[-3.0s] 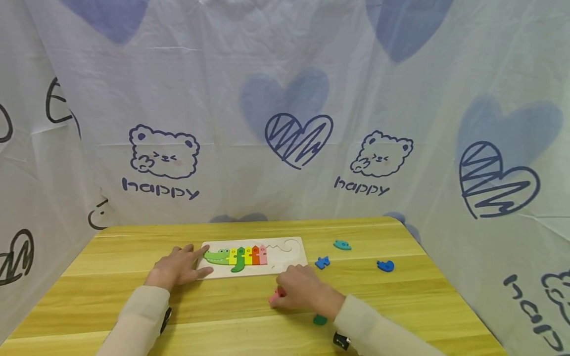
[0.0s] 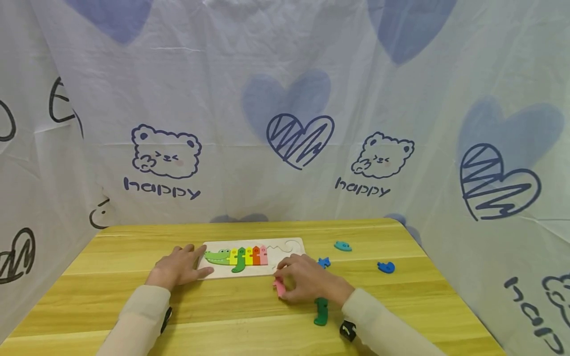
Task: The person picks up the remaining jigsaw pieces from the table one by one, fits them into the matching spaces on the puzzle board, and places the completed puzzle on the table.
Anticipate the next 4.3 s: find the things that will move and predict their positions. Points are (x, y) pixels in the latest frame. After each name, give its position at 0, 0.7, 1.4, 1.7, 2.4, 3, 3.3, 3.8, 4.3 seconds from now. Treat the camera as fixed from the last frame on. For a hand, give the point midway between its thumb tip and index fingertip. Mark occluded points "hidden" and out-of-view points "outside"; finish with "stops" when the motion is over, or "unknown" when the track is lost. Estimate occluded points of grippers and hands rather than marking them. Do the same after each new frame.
dark pink puzzle piece: (280, 287) (283, 273) (279, 260) (274, 257) stops
right hand: (275, 281) (278, 268) (274, 257) (271, 254) stops

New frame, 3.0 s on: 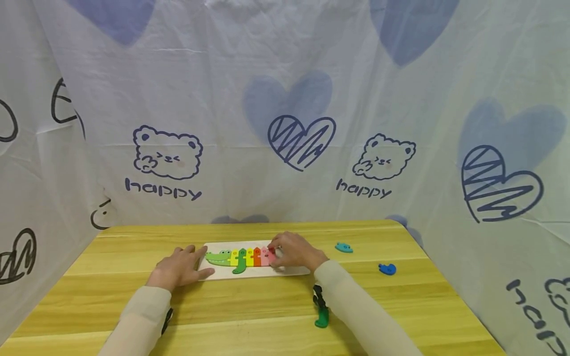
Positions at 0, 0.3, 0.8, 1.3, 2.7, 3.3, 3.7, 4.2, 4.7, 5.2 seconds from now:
right hand: (268, 253) (268, 253) (268, 254) (268, 255) (285, 256) (298, 265) (308, 279) (316, 297) (314, 303) (312, 303)

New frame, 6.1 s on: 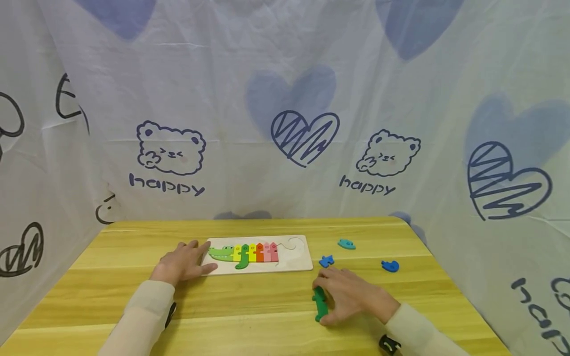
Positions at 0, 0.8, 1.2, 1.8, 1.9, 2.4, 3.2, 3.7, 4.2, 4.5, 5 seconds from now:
dark green leg puzzle piece: (321, 303) (317, 300) (314, 296) (310, 282) (310, 279) (304, 271) (299, 262) (294, 256) (289, 253) (286, 252) (282, 255)
right hand: (312, 299) (308, 296) (305, 290) (302, 276) (301, 274) (296, 266) (291, 258) (287, 253) (283, 250) (279, 249) (276, 251)

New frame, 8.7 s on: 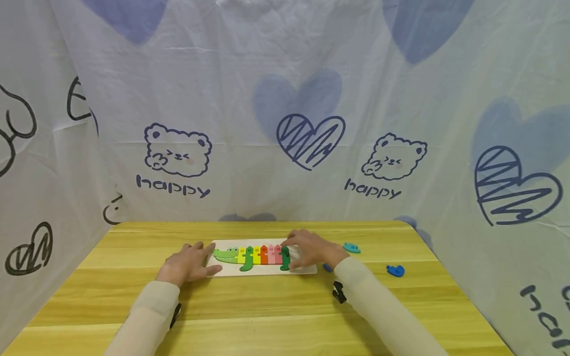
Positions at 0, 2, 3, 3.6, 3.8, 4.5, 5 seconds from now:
blue notched puzzle piece: (327, 268) (332, 265) (332, 263) (328, 258) (325, 256) (316, 254) (306, 254)
right hand: (283, 253) (326, 264) (324, 262) (320, 255) (317, 254) (309, 252) (299, 252)

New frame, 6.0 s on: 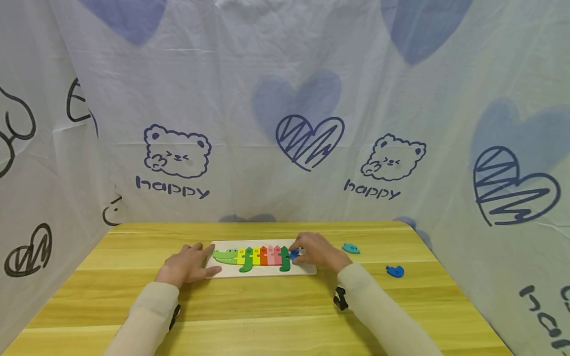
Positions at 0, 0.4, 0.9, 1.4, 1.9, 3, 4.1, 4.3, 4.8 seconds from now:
teal puzzle piece: (351, 248) (351, 248) (351, 248) (351, 248) hidden (348, 247) (345, 250) (344, 250) (334, 245)
right hand: (288, 253) (286, 254) (286, 254) (287, 254) (307, 247) (340, 246) (336, 249) (335, 248) (325, 244)

